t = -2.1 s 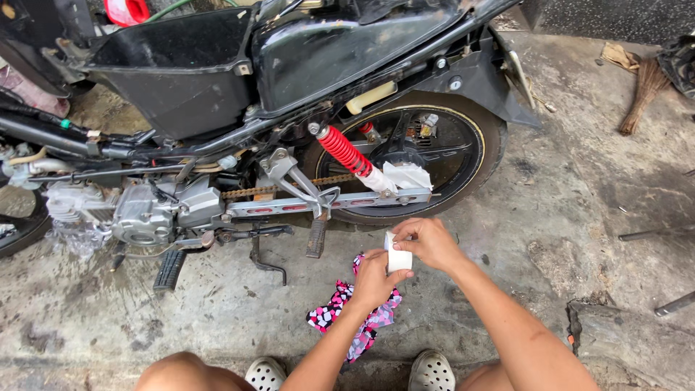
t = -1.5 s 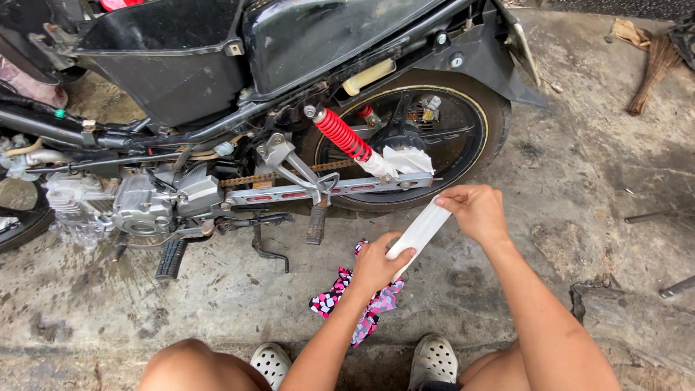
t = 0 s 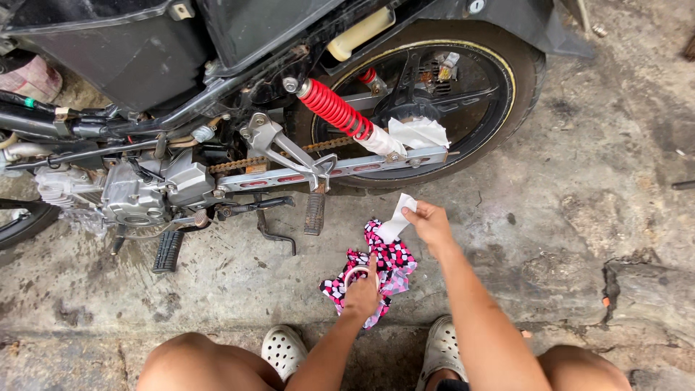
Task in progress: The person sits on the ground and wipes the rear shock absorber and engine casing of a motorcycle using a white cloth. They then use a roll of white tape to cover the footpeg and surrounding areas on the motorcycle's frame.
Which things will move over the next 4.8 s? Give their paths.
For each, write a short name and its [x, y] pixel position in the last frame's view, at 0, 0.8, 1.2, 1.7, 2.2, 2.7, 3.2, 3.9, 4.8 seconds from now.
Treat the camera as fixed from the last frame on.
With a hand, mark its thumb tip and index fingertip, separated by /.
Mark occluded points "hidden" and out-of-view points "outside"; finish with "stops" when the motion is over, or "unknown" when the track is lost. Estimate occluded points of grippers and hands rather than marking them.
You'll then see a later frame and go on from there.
roll of white tape: [361, 281] [371, 273] [371, 273] [371, 273] [371, 273] [371, 273] [371, 273] [367, 268] [367, 258]
strip of white tape: [396, 218] [412, 176] [412, 166] [420, 161] hidden hidden hidden hidden hidden
left hand: [382, 301]/[372, 260] [402, 174]/[396, 174] [398, 167]/[391, 168] [392, 165]/[389, 162] [388, 165]/[390, 165] [381, 160]/[379, 160] [370, 177]/[377, 170] [387, 280]/[373, 283] [377, 268]/[369, 248]
right hand: [396, 209]/[398, 202] [434, 168]/[438, 169] [428, 151]/[435, 154] [430, 143]/[437, 147] [441, 140]/[441, 141] [441, 140]/[445, 135] [433, 165]/[444, 150] [362, 288]/[364, 250] [397, 224]/[395, 224]

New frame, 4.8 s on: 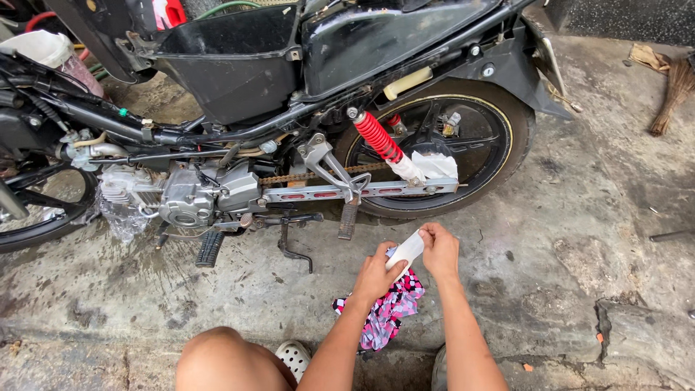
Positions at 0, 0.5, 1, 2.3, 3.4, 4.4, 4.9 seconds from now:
roll of white tape: [394, 262] [386, 277] [385, 272] hidden hidden [383, 284] [362, 295]
strip of white tape: [409, 249] [411, 253] [416, 264] [417, 227] hidden hidden hidden
left hand: [405, 268]/[396, 253] [401, 274]/[395, 267] [397, 265]/[399, 270] [422, 231]/[414, 242] [414, 195]/[408, 203] [410, 212]/[397, 226] [368, 311]/[369, 292]
right hand: [422, 233]/[420, 233] [431, 232]/[430, 234] [415, 255]/[431, 223] [412, 235]/[426, 216] [440, 185]/[444, 186] [435, 192]/[438, 187] [394, 244]/[392, 237]

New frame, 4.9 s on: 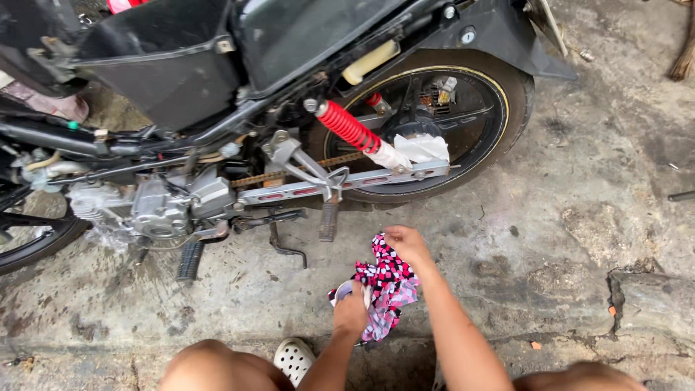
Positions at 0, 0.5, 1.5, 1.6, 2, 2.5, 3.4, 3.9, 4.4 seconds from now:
roll of white tape: [350, 293] [388, 241] [404, 266] [400, 261] [393, 263] [357, 259] [352, 292] stops
strip of white tape: hidden hidden [440, 225] [439, 232] [418, 265] [380, 241] [385, 211] [385, 217] [375, 221]
left hand: [359, 306]/[360, 286] [393, 253]/[380, 241] [412, 259]/[416, 254] [408, 253]/[414, 251] [404, 260]/[409, 260] [371, 258]/[370, 259] [383, 229]/[385, 206] [395, 263]/[386, 224] [376, 195]/[375, 194]
right hand: [378, 237]/[377, 229] [389, 248]/[384, 228] [460, 200]/[468, 189] [453, 213]/[481, 186] [412, 270]/[423, 263] [382, 251]/[384, 251] [389, 200]/[386, 197] [382, 196]/[379, 188] [384, 202]/[388, 171]

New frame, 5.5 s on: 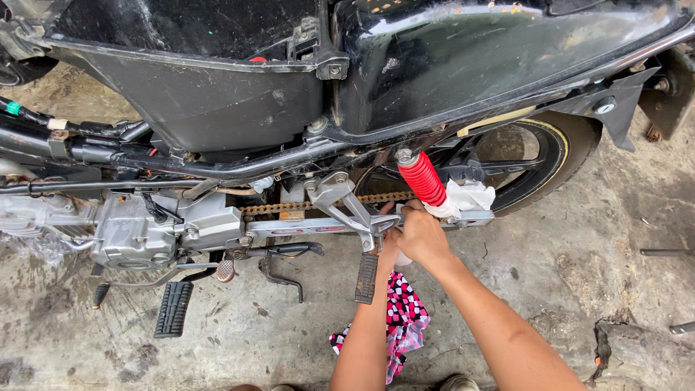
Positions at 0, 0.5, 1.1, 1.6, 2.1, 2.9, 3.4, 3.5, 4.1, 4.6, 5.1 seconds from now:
strip of white tape: [403, 241] [403, 222] [415, 219] [414, 219] [405, 219] [413, 220] [410, 219] [407, 220] [409, 218] [418, 214] [407, 206]
left hand: [387, 219]/[396, 200] [405, 216]/[407, 207] [404, 217]/[410, 226] [415, 227]/[406, 214] [421, 224]/[413, 216] [412, 227]/[407, 213] [406, 240]/[402, 206] [401, 237]/[401, 206] [401, 232]/[401, 219] [415, 220]/[409, 214] [415, 207]/[400, 214]
right hand: [390, 236]/[401, 215] [403, 253]/[409, 216] [449, 212]/[456, 191] [443, 237]/[437, 175] [433, 205]/[428, 163] [434, 167]/[404, 171] [438, 172]/[409, 181] [439, 174]/[411, 183] [437, 174]/[408, 188] [433, 167]/[420, 195] [422, 162]/[412, 193]

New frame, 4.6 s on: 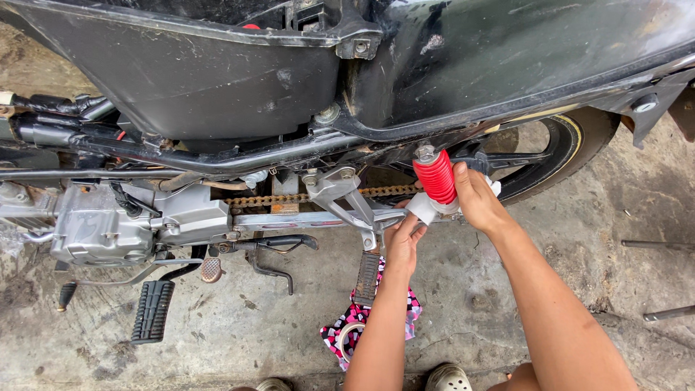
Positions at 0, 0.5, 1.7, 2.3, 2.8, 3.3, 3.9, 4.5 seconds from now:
strip of white tape: [422, 209] [411, 199] [419, 203] [420, 202] hidden hidden hidden hidden
left hand: [419, 215]/[412, 207] [421, 201]/[402, 206] [432, 223]/[410, 198] [420, 222]/[409, 208] [424, 229]/[416, 220] [421, 227]/[419, 222] [424, 217]/[423, 220] [432, 224]/[428, 226]
right hand: [452, 163]/[431, 191] [445, 159]/[425, 189] [451, 185]/[433, 164] [443, 185]/[437, 169] [454, 184]/[449, 171] [451, 184]/[452, 173] [452, 182]/[449, 173] [453, 177]/[451, 171]

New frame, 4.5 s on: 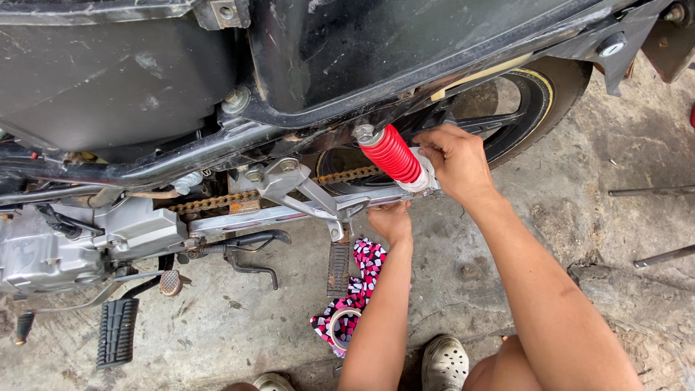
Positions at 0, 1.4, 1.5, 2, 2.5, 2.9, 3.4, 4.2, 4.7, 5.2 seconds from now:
roll of white tape: [345, 328] [345, 328] [345, 328] [350, 327] [471, 290] [556, 341] [441, 294] outside outside [46, 261]
left hand: [408, 202]/[403, 204] [420, 262]/[413, 247] [429, 273]/[425, 261] [374, 340]/[372, 341] [477, 324]/[470, 311] [581, 386]/[558, 355] [479, 372]/[446, 340] outside outside outside
right hand: [419, 152]/[415, 145] [497, 222]/[483, 213] [497, 235]/[485, 224] [487, 285]/[473, 267] [493, 333]/[477, 284] [564, 338]/[558, 329] [466, 258]/[463, 248] outside/[202, 385] unknown

